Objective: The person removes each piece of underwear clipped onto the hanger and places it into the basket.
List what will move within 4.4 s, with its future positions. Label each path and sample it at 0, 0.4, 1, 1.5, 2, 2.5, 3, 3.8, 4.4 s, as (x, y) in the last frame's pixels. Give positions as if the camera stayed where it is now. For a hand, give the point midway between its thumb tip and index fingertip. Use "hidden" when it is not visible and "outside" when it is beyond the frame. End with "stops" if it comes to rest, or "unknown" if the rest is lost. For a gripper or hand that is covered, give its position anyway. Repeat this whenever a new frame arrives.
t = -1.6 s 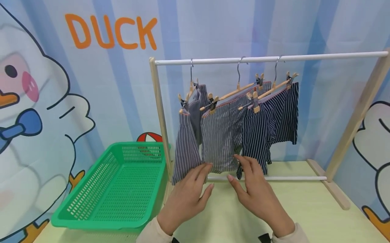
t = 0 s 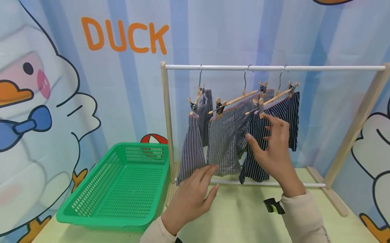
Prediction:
navy striped boxer shorts: (262, 132) (262, 132) (262, 132) (262, 132) (262, 132) (260, 144) (258, 143) (254, 141) (250, 147)
wooden clip hanger: (277, 97) (277, 97) (277, 97) (277, 97) (278, 97) (275, 97) (273, 95) (275, 89) (273, 97)
left hand: (216, 172) (218, 174) (219, 174) (218, 176) (218, 179) (218, 180) (219, 179) (218, 179) (217, 177)
right hand: (251, 125) (251, 121) (248, 115) (242, 113) (243, 116) (248, 113) (249, 111) (250, 108) (249, 113)

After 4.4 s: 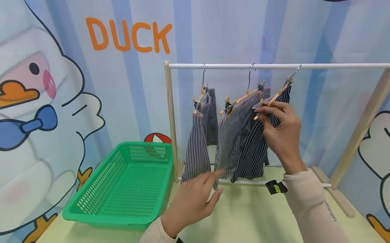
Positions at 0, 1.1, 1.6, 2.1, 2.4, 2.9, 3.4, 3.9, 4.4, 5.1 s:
navy striped boxer shorts: (255, 145) (248, 164) (244, 168) (238, 178) (230, 187) (257, 157) (254, 160) (252, 162) (228, 178) (229, 181)
wooden clip hanger: (278, 95) (271, 116) (268, 122) (263, 131) (255, 139) (247, 142) (243, 144) (242, 146) (236, 146) (238, 151)
left hand: (221, 176) (220, 171) (223, 165) (225, 156) (223, 153) (223, 155) (220, 156) (216, 155) (214, 153) (211, 157)
right hand: (253, 112) (247, 132) (242, 139) (234, 148) (227, 155) (218, 161) (215, 160) (215, 161) (236, 148) (260, 141)

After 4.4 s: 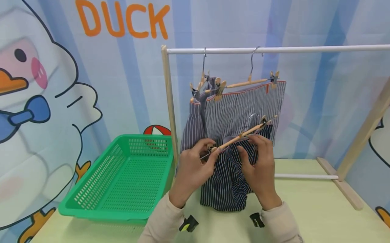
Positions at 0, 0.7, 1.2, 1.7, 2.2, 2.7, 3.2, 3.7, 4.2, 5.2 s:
navy striped boxer shorts: (230, 172) (232, 174) (227, 176) (222, 174) (222, 177) (223, 177) (223, 177) (223, 179) stops
wooden clip hanger: (239, 138) (241, 144) (239, 147) (234, 146) (232, 146) (230, 146) (230, 146) (232, 147) stops
left hand: (215, 146) (213, 149) (208, 150) (204, 148) (201, 145) (199, 141) (199, 143) (200, 145) stops
right hand: (240, 140) (265, 132) (264, 133) (261, 135) (263, 136) (260, 139) (259, 136) (260, 139) stops

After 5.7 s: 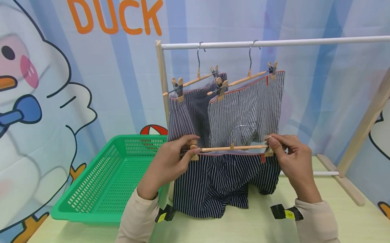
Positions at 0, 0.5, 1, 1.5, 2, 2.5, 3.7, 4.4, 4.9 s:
navy striped boxer shorts: (223, 180) (224, 180) (214, 192) (213, 192) (213, 191) (213, 191) (212, 192) stops

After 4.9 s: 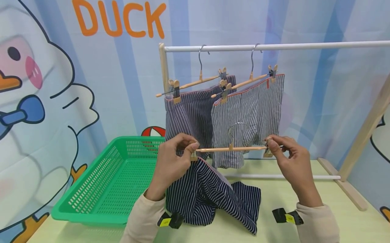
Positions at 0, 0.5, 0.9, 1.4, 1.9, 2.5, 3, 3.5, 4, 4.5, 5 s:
navy striped boxer shorts: (211, 194) (220, 211) stops
wooden clip hanger: (231, 148) (231, 148) (232, 148) (234, 147) (236, 147) (235, 147) (237, 147) (237, 147) (237, 144) (238, 144) (242, 145)
left hand: (197, 142) (196, 142) (199, 143) (201, 143) (202, 143) (202, 144) (203, 144) (204, 144) (204, 143) (205, 143) (209, 145)
right hand: (262, 138) (262, 138) (264, 138) (263, 137) (264, 135) (263, 135) (263, 135) (260, 136) (251, 142) (245, 145) (240, 147)

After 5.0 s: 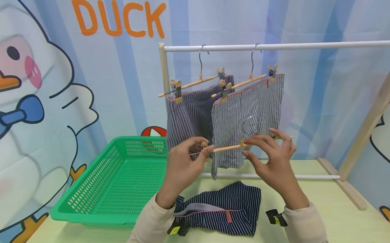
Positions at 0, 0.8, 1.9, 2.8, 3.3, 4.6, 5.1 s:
wooden clip hanger: (242, 145) (244, 144) (244, 145) (248, 146) (252, 143) (276, 114) (289, 93)
left hand: (210, 144) (212, 145) (218, 148) (228, 153) (230, 160) stops
right hand: (240, 147) (240, 145) (240, 143) (245, 142) (249, 139) (269, 112) (281, 91)

